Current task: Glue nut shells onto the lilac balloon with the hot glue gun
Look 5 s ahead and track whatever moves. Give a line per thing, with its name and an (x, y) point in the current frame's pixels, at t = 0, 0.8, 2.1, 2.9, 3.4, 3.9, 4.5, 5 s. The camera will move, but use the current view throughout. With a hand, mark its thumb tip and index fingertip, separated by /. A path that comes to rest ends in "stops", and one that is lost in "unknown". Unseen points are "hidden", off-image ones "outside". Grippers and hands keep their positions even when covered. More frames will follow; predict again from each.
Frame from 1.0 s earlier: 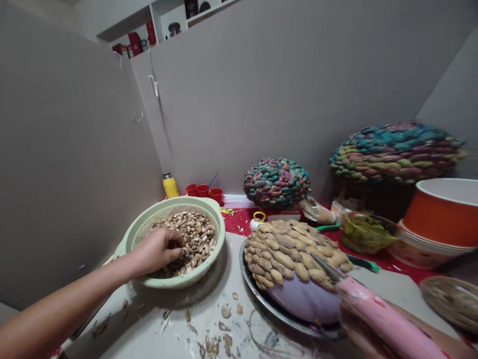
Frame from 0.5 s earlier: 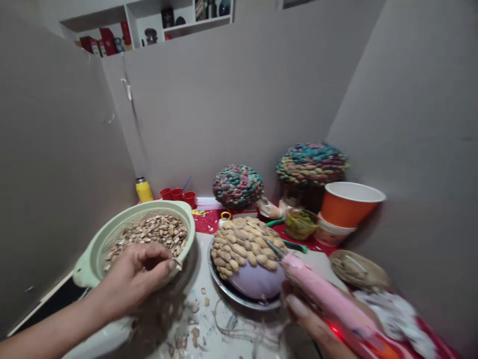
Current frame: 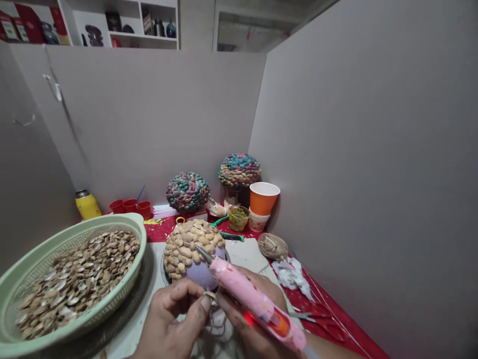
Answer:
pink hot glue gun: (254, 302) (270, 312) hidden (237, 219) (238, 237) (244, 265) (253, 279) (249, 282)
nut shell: (210, 296) (231, 306) (197, 260) (209, 278) (215, 289) (189, 251) stops
left hand: (213, 298)/(207, 320) (230, 305)/(230, 323) (197, 264)/(193, 251) (216, 326)/(230, 325) (208, 299)/(219, 295) (187, 252)/(184, 246) stops
right hand: (217, 294)/(220, 299) (233, 308)/(246, 318) unknown

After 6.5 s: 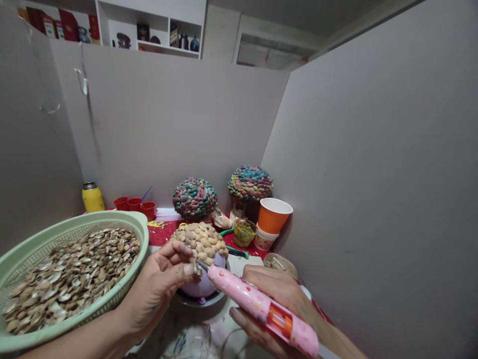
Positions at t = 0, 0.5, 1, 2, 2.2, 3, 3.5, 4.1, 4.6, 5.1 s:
nut shell: (197, 267) (197, 268) (197, 268) (195, 265) (195, 264) (193, 261) stops
left hand: (197, 266)/(190, 256) (197, 268)/(189, 256) (196, 269)/(189, 255) (194, 264)/(187, 251) (194, 264)/(187, 251) (192, 261)/(183, 249) (191, 258)/(182, 247) stops
right hand: (233, 301)/(250, 313) (234, 299)/(253, 313) (234, 301)/(252, 312) (234, 301)/(242, 308) (233, 300)/(246, 310) (231, 299)/(240, 304) (231, 297)/(242, 304) (232, 299)/(247, 306) (234, 301)/(242, 306) (232, 302)/(246, 309)

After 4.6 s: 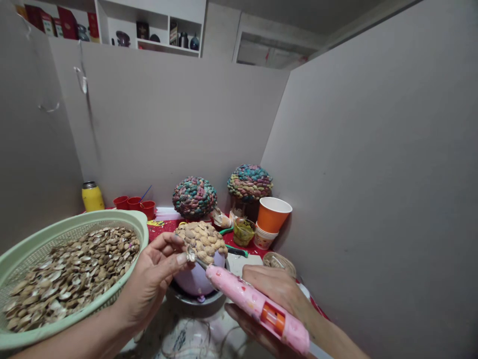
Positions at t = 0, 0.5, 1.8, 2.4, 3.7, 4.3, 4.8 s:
pink hot glue gun: (255, 306) (255, 307) (254, 307) (254, 309) (253, 308) (261, 306) (230, 354)
nut shell: (191, 256) (191, 256) (194, 264) (193, 261) (191, 257) (187, 255) (168, 246)
left hand: (188, 254)/(181, 244) (190, 255)/(181, 245) (193, 261)/(186, 249) (193, 258)/(184, 248) (190, 254)/(181, 244) (184, 253)/(177, 241) (163, 244)/(154, 228)
right hand: (232, 299)/(241, 304) (230, 299)/(244, 307) (228, 303)/(245, 306) (229, 301)/(243, 308) (231, 299)/(241, 306) (233, 306)/(242, 306) outside/(249, 358)

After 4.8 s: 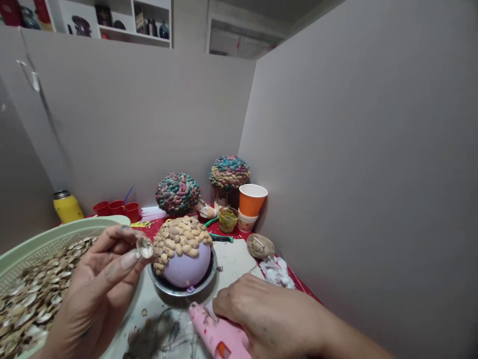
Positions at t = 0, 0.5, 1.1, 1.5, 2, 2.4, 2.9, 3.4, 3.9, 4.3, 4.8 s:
pink hot glue gun: (219, 336) (242, 268) (238, 280) stops
lilac balloon covered with shells: (183, 252) (183, 252) (183, 252) (183, 252) (177, 258) (182, 258) (188, 256) (190, 256) (190, 255) (190, 257) (176, 260)
nut shell: (146, 249) (137, 249) (139, 248) (139, 251) (156, 252) (174, 255) hidden hidden hidden hidden hidden
left hand: (139, 249)/(130, 234) (130, 249)/(125, 231) (134, 249)/(125, 232) (128, 251)/(123, 235) (153, 249)/(145, 238) (168, 263)/(172, 250) (184, 258)/(190, 255) (185, 258)/(191, 257) (184, 261)/(191, 262) (167, 238)/(172, 229) (174, 239)/(177, 227)
right hand: (243, 349)/(236, 336) (245, 283)/(251, 273) (207, 235)/(201, 210) (191, 233)/(183, 216) (185, 228)/(186, 218) (185, 230)/(186, 223) (187, 230)/(187, 222) (187, 230)/(187, 222) (187, 230)/(188, 222) (188, 231)/(189, 222) (198, 238)/(194, 231)

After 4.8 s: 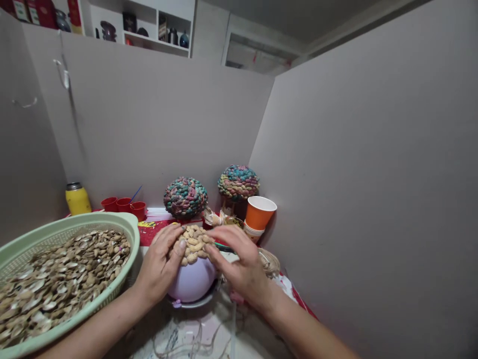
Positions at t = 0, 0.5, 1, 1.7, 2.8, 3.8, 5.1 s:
pink hot glue gun: (237, 296) (237, 296) (237, 296) (237, 296) (237, 296) hidden (247, 285)
lilac balloon covered with shells: (190, 264) (179, 265) (178, 265) (179, 265) (192, 260) (197, 257) (195, 263)
left hand: (182, 242)/(185, 231) (182, 244)/(186, 232) (183, 243)/(186, 232) (183, 244)/(187, 233) (168, 246)/(166, 227) (175, 247)/(168, 230) (162, 244)/(165, 228)
right hand: (208, 244)/(204, 236) (200, 271)/(193, 270) (202, 268)/(195, 268) (203, 272)/(196, 270) (200, 244)/(198, 219) (200, 243)/(199, 222) (261, 301)/(243, 275)

